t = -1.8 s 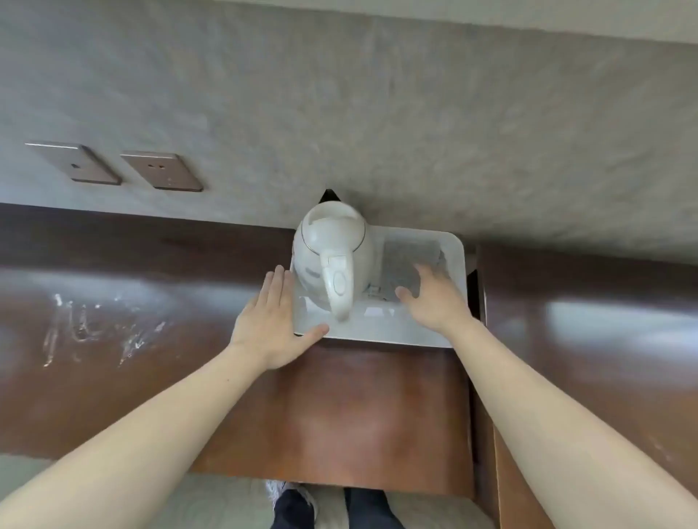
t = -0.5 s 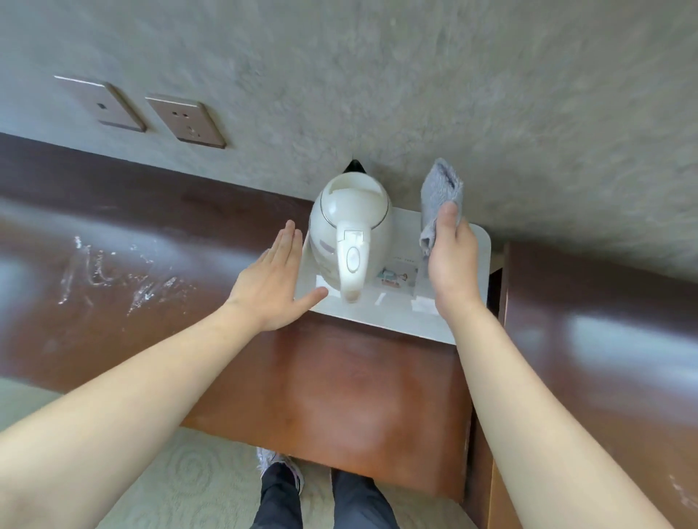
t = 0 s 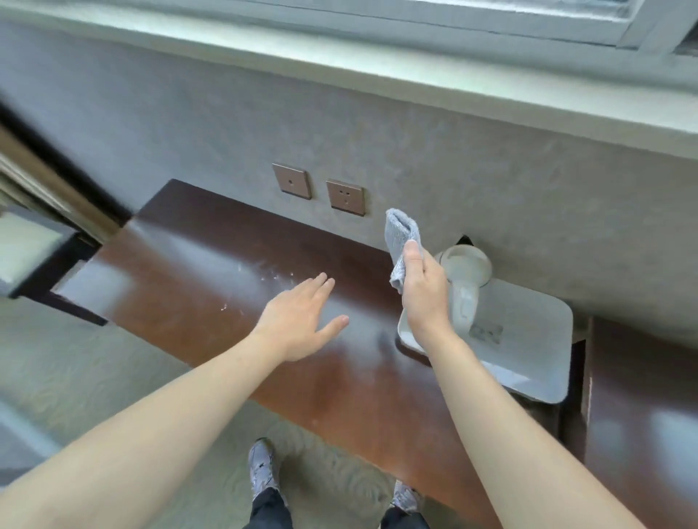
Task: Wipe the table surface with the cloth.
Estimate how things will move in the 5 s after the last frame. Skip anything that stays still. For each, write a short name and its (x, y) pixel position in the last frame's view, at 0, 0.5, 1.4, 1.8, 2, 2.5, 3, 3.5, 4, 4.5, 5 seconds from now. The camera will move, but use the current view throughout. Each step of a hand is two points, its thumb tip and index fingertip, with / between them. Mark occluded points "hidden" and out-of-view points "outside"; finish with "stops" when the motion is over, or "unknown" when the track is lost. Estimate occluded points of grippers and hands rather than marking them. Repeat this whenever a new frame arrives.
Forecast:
gray cleaning cloth: (401, 247) (308, 313) (256, 354) (267, 335) (279, 313) (257, 336) (319, 311) (324, 262) (254, 250) (245, 314) (278, 268)
left hand: (345, 313)/(331, 271) (213, 326)/(212, 291) (210, 300)/(205, 275) (208, 301)/(205, 277) (209, 301)/(206, 277) (214, 305)/(206, 276) stops
right hand: (409, 243)/(394, 269) (309, 312)/(312, 308) (237, 346)/(266, 330) (250, 326)/(273, 308) (261, 303)/(282, 287) (240, 330)/(265, 313) (305, 299)/(332, 288) (313, 252)/(327, 238) (242, 250)/(242, 233) (232, 322)/(237, 296) (263, 266)/(275, 248)

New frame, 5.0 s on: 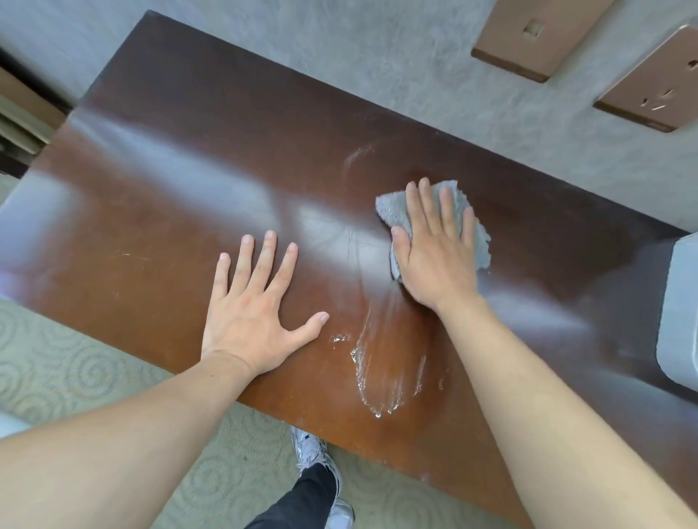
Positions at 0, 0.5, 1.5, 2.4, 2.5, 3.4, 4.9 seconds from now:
gray cleaning cloth: (432, 230) (454, 293) (417, 248) (428, 240) (421, 274) (488, 194) (377, 316)
right hand: (401, 225)/(419, 187) (429, 285)/(449, 245) (389, 235)/(409, 201) (406, 226)/(428, 195) (398, 263)/(426, 231) (472, 175)/(506, 153) (347, 324)/(356, 280)

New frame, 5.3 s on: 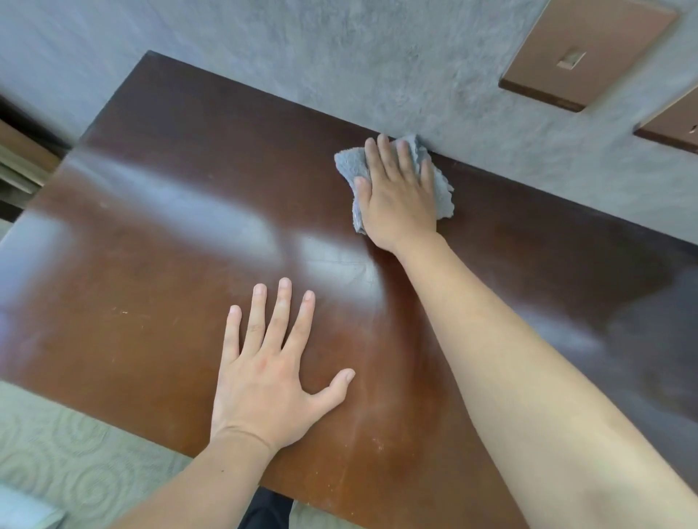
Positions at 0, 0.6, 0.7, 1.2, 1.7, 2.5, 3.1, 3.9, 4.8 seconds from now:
gray cleaning cloth: (395, 184) (457, 225) (447, 256) (431, 286) (418, 403) (448, 318) (450, 257) (522, 327) (665, 312)
left hand: (343, 369)/(304, 298) (344, 366)/(304, 296) (345, 365)/(303, 296) (344, 363)/(303, 292) (344, 362)/(303, 291) (344, 363)/(303, 291) (337, 364)/(302, 294) (347, 369)/(320, 299) (564, 392)/(545, 315)
right hand: (364, 175)/(376, 141) (433, 212)/(454, 179) (420, 248)/(442, 211) (401, 279)/(420, 239) (381, 401)/(408, 353) (417, 315)/(449, 278) (423, 245)/(447, 214) (496, 309)/(524, 281) (641, 294)/(667, 269)

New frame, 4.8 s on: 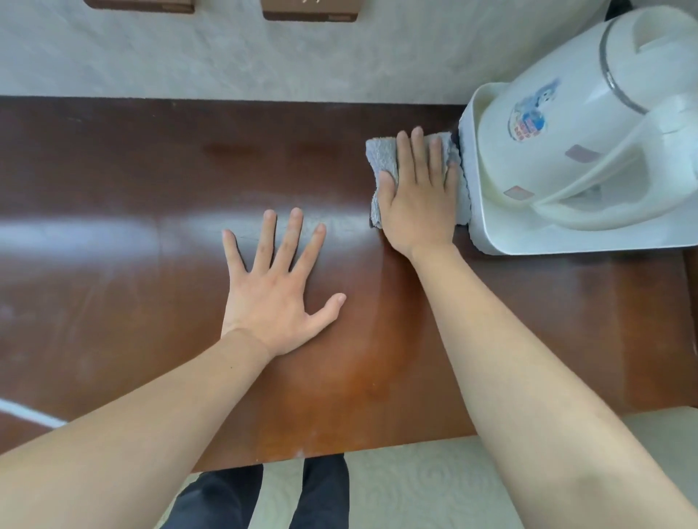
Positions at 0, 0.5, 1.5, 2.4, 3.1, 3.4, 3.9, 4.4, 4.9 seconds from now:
gray cleaning cloth: (418, 181) (378, 356) (303, 393) (338, 206) (305, 360) (379, 218) (303, 403) outside hidden
left hand: (340, 291)/(315, 227) (328, 284)/(300, 223) (244, 342)/(236, 277) (243, 340)/(235, 277) (241, 343)/(200, 269) (243, 341)/(200, 268) (236, 342)/(198, 270) (62, 489)/(103, 421) unknown
right hand: (390, 174)/(411, 140) (346, 350)/(382, 314) (269, 390)/(291, 344) (309, 193)/(333, 159) (276, 361)/(293, 315) (351, 205)/(375, 172) (275, 406)/(279, 360) (117, 521)/(71, 512) unknown

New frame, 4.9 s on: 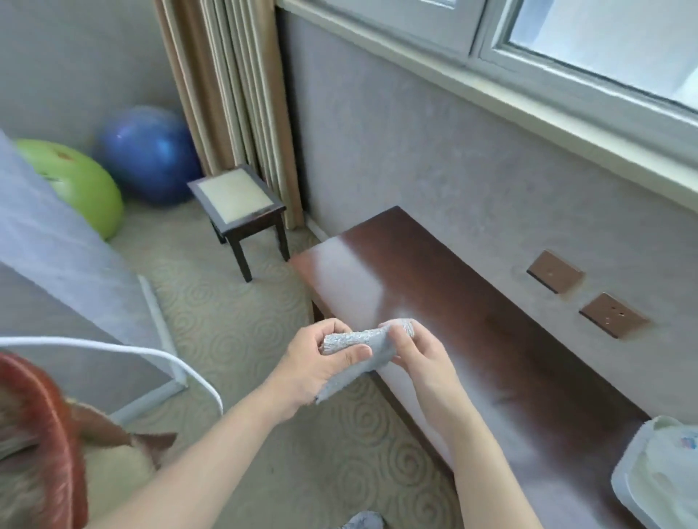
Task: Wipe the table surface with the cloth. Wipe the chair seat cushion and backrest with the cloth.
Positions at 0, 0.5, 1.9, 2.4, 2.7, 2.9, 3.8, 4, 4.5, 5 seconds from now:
gray cleaning cloth: (365, 353) outside outside (64, 501) (47, 524) outside outside (39, 516) outside (26, 522)
left hand: (375, 356)/(353, 353) outside outside outside outside outside outside outside outside outside
right hand: (392, 322)/(379, 336) outside outside (40, 519)/(82, 499) outside/(47, 507) outside outside (14, 524)/(39, 512) outside (25, 520)/outside

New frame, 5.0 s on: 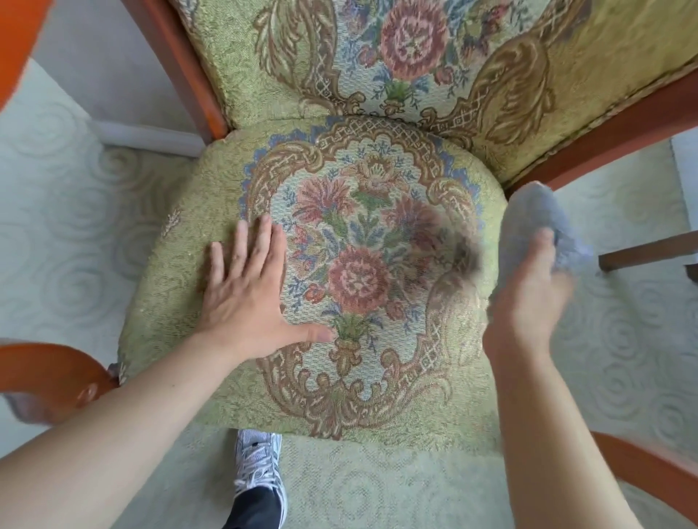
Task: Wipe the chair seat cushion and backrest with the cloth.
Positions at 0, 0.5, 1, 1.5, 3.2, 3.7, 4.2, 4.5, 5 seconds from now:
gray cleaning cloth: (537, 232) (353, 179) (392, 320) (466, 259) hidden outside outside outside outside
left hand: (334, 330)/(271, 220) (333, 321)/(255, 211) (327, 321)/(261, 210) (359, 314)/(328, 196) outside outside outside outside outside
right hand: (546, 229)/(509, 245) (317, 179)/(323, 155) (370, 355)/(358, 316) (439, 235)/(458, 232) unknown

